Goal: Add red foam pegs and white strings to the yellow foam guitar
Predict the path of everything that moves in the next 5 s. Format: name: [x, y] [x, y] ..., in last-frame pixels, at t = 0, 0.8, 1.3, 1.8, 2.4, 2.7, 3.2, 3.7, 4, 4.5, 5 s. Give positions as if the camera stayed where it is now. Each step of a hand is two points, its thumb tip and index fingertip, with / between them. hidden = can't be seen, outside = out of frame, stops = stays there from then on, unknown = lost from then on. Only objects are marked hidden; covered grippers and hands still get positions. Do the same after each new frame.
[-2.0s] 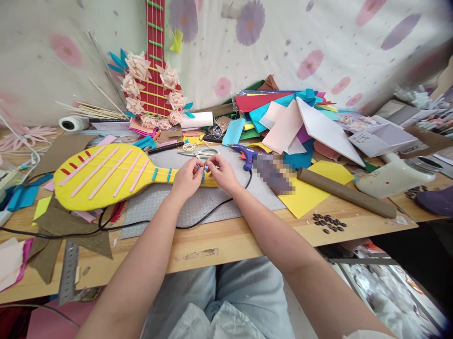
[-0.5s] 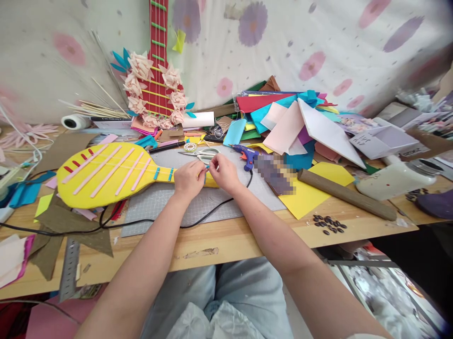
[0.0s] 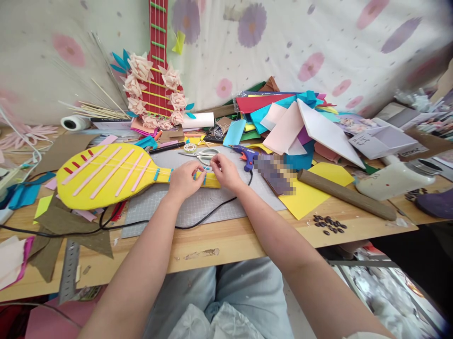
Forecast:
right hand: [211, 164]/[212, 166] [204, 168]/[205, 171] [203, 169]/[203, 173] [205, 167]/[205, 170] [202, 167]/[201, 170] [204, 166]/[202, 169] [205, 164]/[206, 168] [203, 165]/[206, 168] [202, 165]/[206, 169] [202, 173]/[204, 162] [204, 170]/[205, 166]

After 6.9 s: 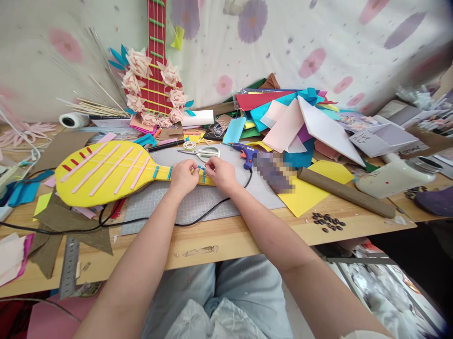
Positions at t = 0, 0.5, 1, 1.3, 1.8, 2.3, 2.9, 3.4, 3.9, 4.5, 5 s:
small blue foam strip: [202, 168] [205, 167] [200, 168] [199, 167] [197, 169] [196, 172] [194, 171] [195, 171] [195, 175] stops
left hand: [197, 170]/[197, 172] [199, 169]/[197, 172] [197, 161]/[197, 165] [200, 167]/[201, 166] [203, 170]/[203, 172] [202, 171]/[204, 170] [200, 169]/[203, 169] [202, 167]/[204, 166] [204, 165]/[206, 166] [199, 166]/[200, 167] [199, 165]/[198, 165]

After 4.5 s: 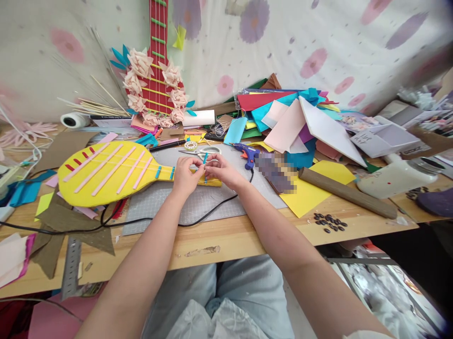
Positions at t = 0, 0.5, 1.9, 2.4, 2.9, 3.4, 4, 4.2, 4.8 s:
small blue foam strip: [205, 159] [199, 161] [201, 165] [201, 166] [199, 167] [201, 169] [204, 166] stops
right hand: [204, 168]/[209, 161] [202, 169]/[204, 164] [206, 165]/[204, 166] [204, 166]/[201, 166] [206, 166]/[203, 167] [205, 165]/[202, 165] [210, 164]/[206, 163] [210, 164]/[208, 163] [206, 164]/[205, 165]

